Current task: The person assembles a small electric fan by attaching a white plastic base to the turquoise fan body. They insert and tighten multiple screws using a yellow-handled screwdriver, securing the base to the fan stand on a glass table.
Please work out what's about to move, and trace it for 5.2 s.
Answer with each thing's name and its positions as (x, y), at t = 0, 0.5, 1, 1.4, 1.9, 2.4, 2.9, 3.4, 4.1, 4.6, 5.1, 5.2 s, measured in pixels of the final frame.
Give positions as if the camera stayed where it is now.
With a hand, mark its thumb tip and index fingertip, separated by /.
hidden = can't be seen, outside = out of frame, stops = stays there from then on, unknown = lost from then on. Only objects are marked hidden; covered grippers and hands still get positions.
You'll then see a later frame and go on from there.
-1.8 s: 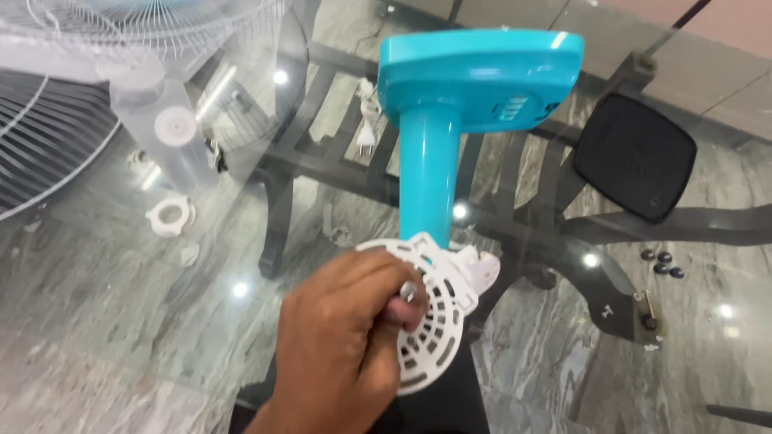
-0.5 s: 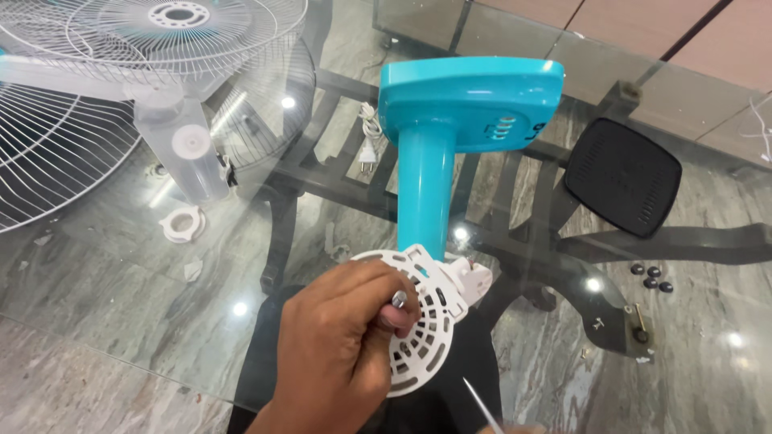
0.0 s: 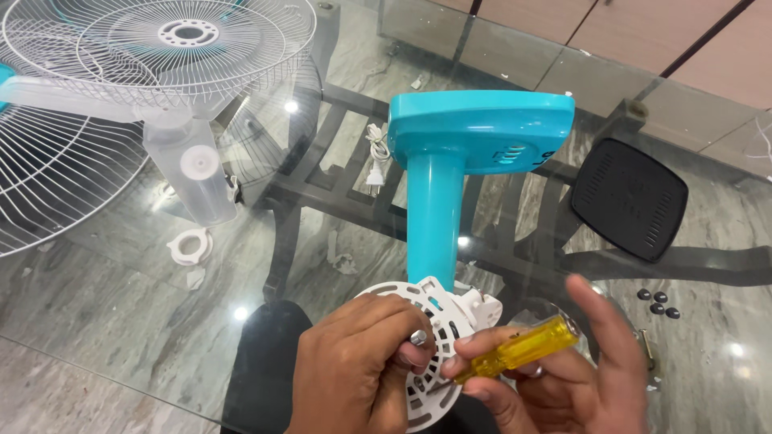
white fan motor housing: (422, 347) (421, 332) (416, 344) (428, 350) (440, 359) (439, 360) (436, 363) (428, 357) (434, 355) (433, 359) stops
yellow-handled screwdriver: (513, 352) (490, 364) (474, 383) (478, 375) (479, 383) (480, 391) (491, 379) (488, 375) (492, 374) (494, 395) (479, 396) (483, 388)
left hand: (411, 351)/(415, 341) (406, 353)/(415, 332) (418, 346)/(419, 335) (422, 346)/(430, 331) (439, 335)/(442, 328) (425, 342)/(443, 328) (429, 345)/(440, 343) (426, 345)/(441, 336) (422, 348)/(436, 333) (420, 352)/(435, 334) (418, 354)/(434, 339) (426, 350)/(433, 349)
right hand: (479, 375)/(557, 285) (514, 354)/(503, 314) (510, 370)/(484, 320) (485, 376)/(498, 341) (494, 369)/(498, 360) (498, 380)/(515, 392) (484, 385)/(522, 361) (467, 395)/(511, 348) (465, 398)/(518, 355) (497, 406)/(525, 382) (506, 391)/(496, 376) (508, 391)/(512, 374)

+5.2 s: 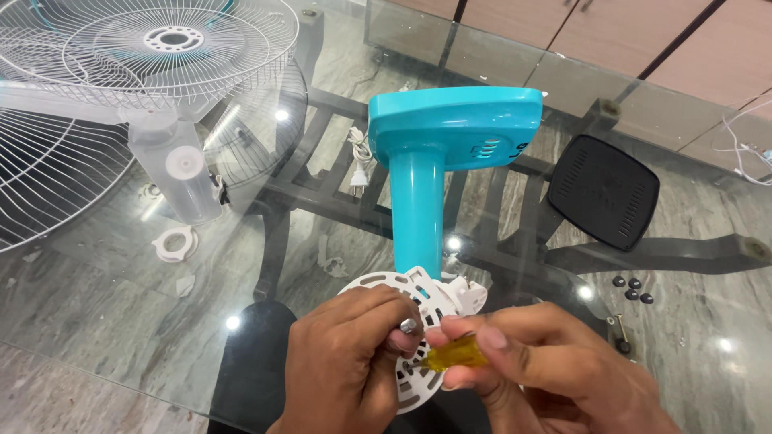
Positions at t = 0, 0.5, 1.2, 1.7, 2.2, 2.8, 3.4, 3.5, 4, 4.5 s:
white fan motor housing: (407, 338) (409, 334) (406, 336) (409, 340) (408, 337) (405, 335) (408, 335) (414, 333) (393, 323) (404, 353)
yellow-handled screwdriver: (452, 354) (437, 366) (449, 363) (437, 359) (450, 369) (482, 353) (522, 359) (514, 356) (499, 380) (495, 369)
left hand: (404, 328)/(410, 326) (393, 332)/(411, 308) (396, 334)/(410, 316) (408, 336)/(414, 327) (401, 329)/(409, 325) (393, 322)/(401, 329) (438, 380)/(385, 290) (438, 376)/(382, 294) (392, 346)/(372, 279) (372, 344)/(374, 327)
right hand: (476, 358)/(477, 339) (464, 366)/(456, 344) (477, 376)/(478, 343) (416, 383)/(445, 320) (469, 382)/(464, 341) (463, 354)/(522, 309) (535, 305)/(523, 281) (522, 299)/(506, 278) (474, 325)/(473, 299) (487, 371)/(495, 342)

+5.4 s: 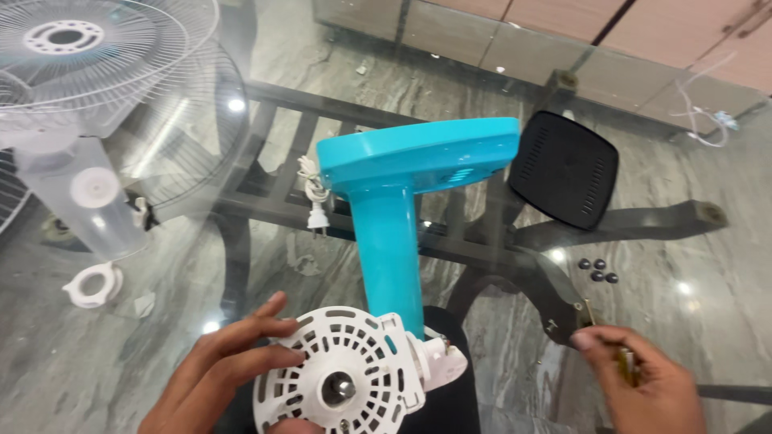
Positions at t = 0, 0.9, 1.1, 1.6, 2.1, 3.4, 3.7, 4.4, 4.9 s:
white fan motor housing: (344, 377) (335, 379) (327, 384) (337, 391) (312, 396) (372, 379) (379, 388) stops
turquoise fan stand: (399, 188) (399, 188) (399, 188) (399, 188) (333, 176) (318, 218) stops
yellow-handled screwdriver: (627, 365) (556, 365) (520, 368) (478, 331) (364, 267) (465, 377) (462, 388) (463, 392) (462, 399)
left hand: (309, 413)/(303, 357) (245, 423)/(268, 346) (254, 433)/(312, 336) outside/(334, 387) (313, 422)/(303, 381) (308, 403)/(306, 384) (367, 422)/(379, 366) (400, 396)/(380, 419) (410, 396)/(389, 407)
right hand: (587, 345)/(586, 344) (522, 348)/(525, 352) (489, 346)/(488, 359) (450, 308)/(441, 325) (318, 267)/(339, 278) (446, 386)/(441, 335) (443, 402)/(439, 344) (441, 409)/(438, 347) (442, 416)/(443, 354)

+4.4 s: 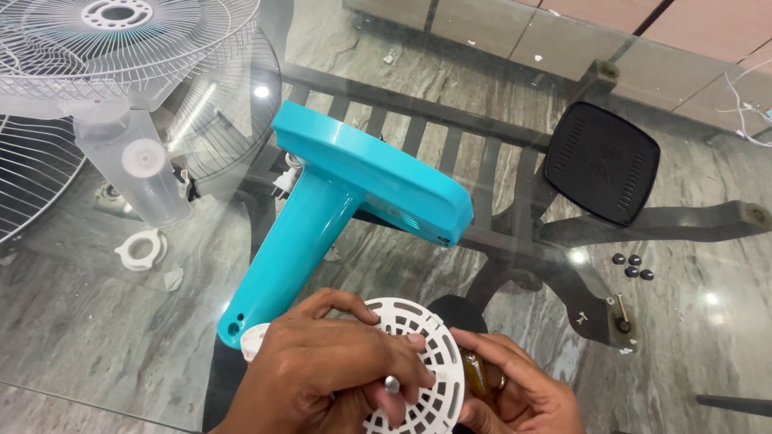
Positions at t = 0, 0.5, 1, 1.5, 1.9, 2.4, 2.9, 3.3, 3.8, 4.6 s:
white fan motor housing: (396, 368) (395, 368) (406, 355) (408, 353) (409, 353) (404, 353) stops
yellow-handled screwdriver: (478, 376) (477, 383) (522, 412) (499, 422) hidden hidden hidden hidden hidden hidden
left hand: (418, 371)/(398, 392) (429, 371)/(407, 381) (432, 356)/(431, 366) (430, 351)/(435, 364) (420, 350)/(438, 355) (422, 355)/(434, 353) (427, 357)/(433, 354) (431, 356)/(433, 356) (434, 353)/(432, 353) (425, 356)/(435, 351)
right hand: (456, 391)/(455, 331) (455, 398)/(459, 339) (503, 411)/(501, 392) (472, 433)/(466, 408) (448, 417)/(441, 385) (442, 397)/(443, 381) (451, 394)/(445, 369) (473, 410)/(455, 364) (457, 401)/(446, 381) (435, 391)/(440, 365)

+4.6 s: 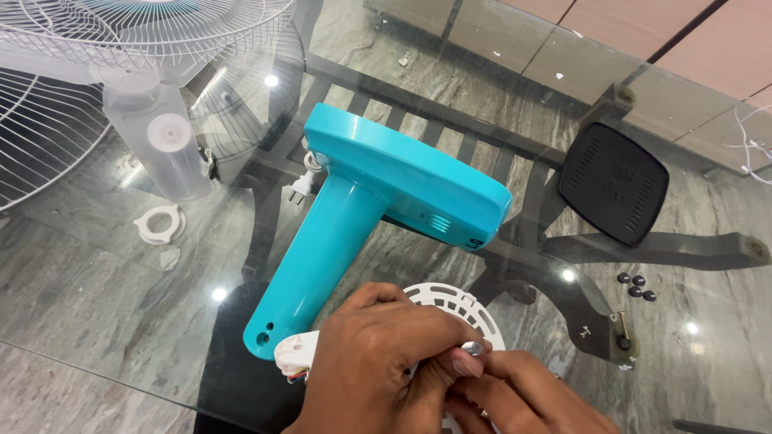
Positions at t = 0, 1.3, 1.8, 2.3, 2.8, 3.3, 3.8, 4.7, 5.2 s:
white fan motor housing: (434, 350) (430, 352) (430, 314) (411, 283) (412, 289) (412, 293) stops
yellow-handled screwdriver: hidden (505, 427) (497, 379) (481, 332) hidden hidden hidden hidden (502, 302)
small metal screw: hidden (478, 355) (492, 321) (446, 276) hidden hidden hidden hidden hidden
left hand: (458, 357)/(468, 352) (451, 335)/(456, 341) (440, 289)/(448, 295) (415, 244)/(426, 248) (425, 270)/(430, 277) (438, 274)/(439, 282) (448, 280)/(441, 284) (454, 289)/(445, 290) (456, 302)/(448, 284)
right hand: (450, 393)/(458, 367) (505, 366)/(491, 349) (508, 307)/(481, 319) (450, 283)/(447, 258) (442, 315)/(434, 291) (453, 325)/(437, 300) (442, 317)/(436, 297) (443, 322)/(441, 322) (428, 316)/(435, 315)

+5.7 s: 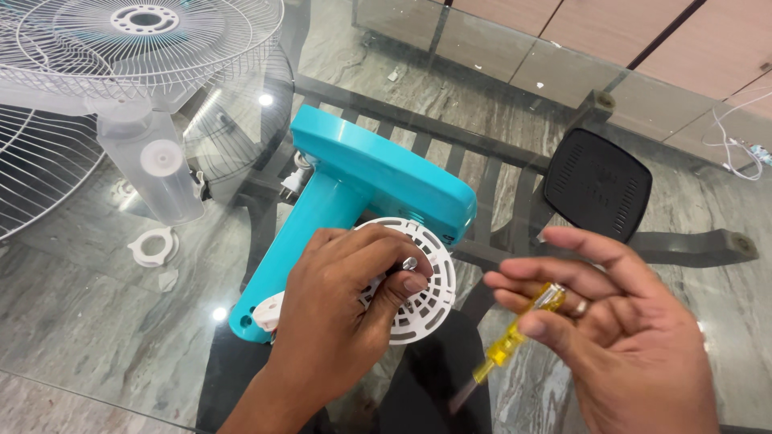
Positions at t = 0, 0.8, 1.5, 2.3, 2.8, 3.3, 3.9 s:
yellow-handled screwdriver: (511, 341) (525, 325) (502, 310) (451, 298) (429, 312) (424, 307) (424, 292)
small metal screw: hidden (414, 307) (415, 292) (406, 307) stops
left hand: (423, 276)/(422, 269) (413, 282)/(420, 277) (391, 267)/(407, 279) (392, 277)/(407, 269) (390, 277)/(406, 266) (395, 278)/(408, 269) (399, 276)/(411, 270)
right hand: (533, 308)/(549, 240) (554, 289)/(545, 233) (494, 318)/(516, 279) (441, 314)/(481, 252) (443, 313)/(433, 273) (423, 324)/(425, 275) (421, 309)/(426, 256)

